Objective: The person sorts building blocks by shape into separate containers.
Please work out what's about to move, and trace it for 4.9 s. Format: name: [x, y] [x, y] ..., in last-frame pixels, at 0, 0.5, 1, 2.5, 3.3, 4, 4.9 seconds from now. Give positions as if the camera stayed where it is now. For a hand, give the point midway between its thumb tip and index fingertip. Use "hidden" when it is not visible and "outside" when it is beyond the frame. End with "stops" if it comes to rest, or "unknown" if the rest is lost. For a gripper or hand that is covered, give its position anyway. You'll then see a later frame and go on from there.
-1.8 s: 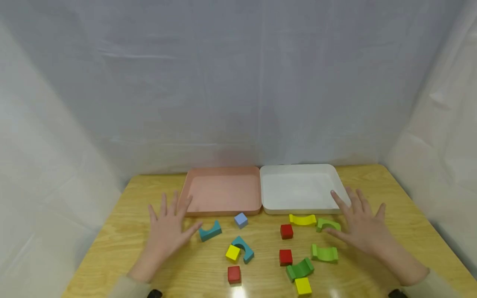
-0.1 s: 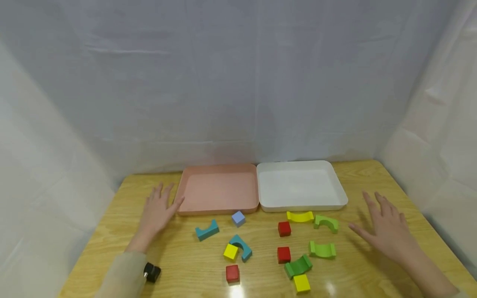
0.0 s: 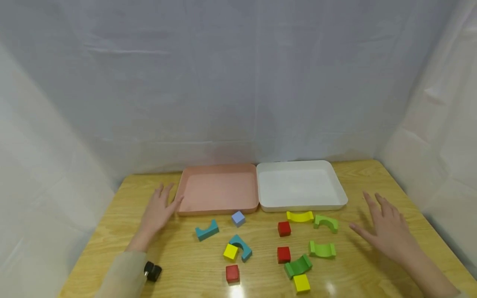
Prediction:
light green arch block: [326, 222] [326, 222] [326, 222] [326, 222] [327, 221] [328, 220] [322, 209]
right hand: [346, 205] [348, 207] [344, 209] [324, 220] [323, 222] [325, 220] [320, 209]

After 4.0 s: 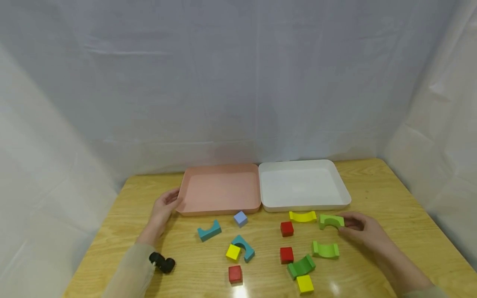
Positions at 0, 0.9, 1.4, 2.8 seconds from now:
light green arch block: [332, 220] [325, 209] [312, 202] [266, 191]
right hand: [328, 220] [323, 209] [309, 202] [265, 191]

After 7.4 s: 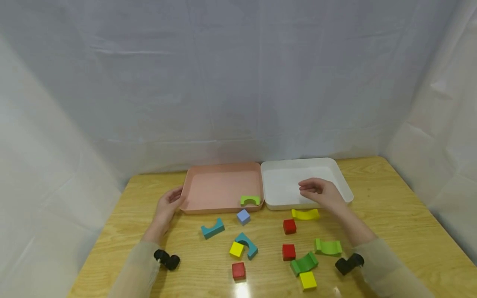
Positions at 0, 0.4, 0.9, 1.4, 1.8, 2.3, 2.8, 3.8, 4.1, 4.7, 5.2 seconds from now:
yellow arch block: [306, 215] [306, 215] [306, 215] [306, 215] [306, 215] [303, 215] [302, 216] [303, 217] [304, 216] [303, 211] [300, 207]
right hand: [292, 187] [299, 191] [303, 196] [308, 201] [310, 207] [307, 210] [304, 214] [304, 214] [305, 213] [305, 207] [301, 202]

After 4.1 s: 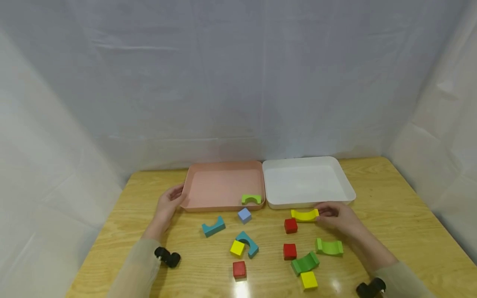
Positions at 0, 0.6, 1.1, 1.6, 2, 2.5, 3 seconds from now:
yellow arch block: [305, 216] [304, 211] [301, 206] [297, 200] [289, 197] [282, 192] [273, 187]
right hand: [306, 212] [306, 207] [303, 202] [298, 195] [292, 192] [284, 187] [276, 182]

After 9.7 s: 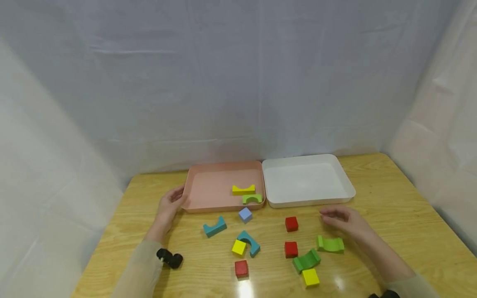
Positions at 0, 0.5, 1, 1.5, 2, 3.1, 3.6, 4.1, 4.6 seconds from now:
light green arch block: [331, 244] [331, 244] [331, 244] [331, 244] [330, 244] [329, 241] [329, 239] [328, 237] [325, 231]
right hand: [312, 212] [317, 220] [320, 227] [320, 233] [320, 240] [321, 235] [321, 231] [321, 226] [317, 219]

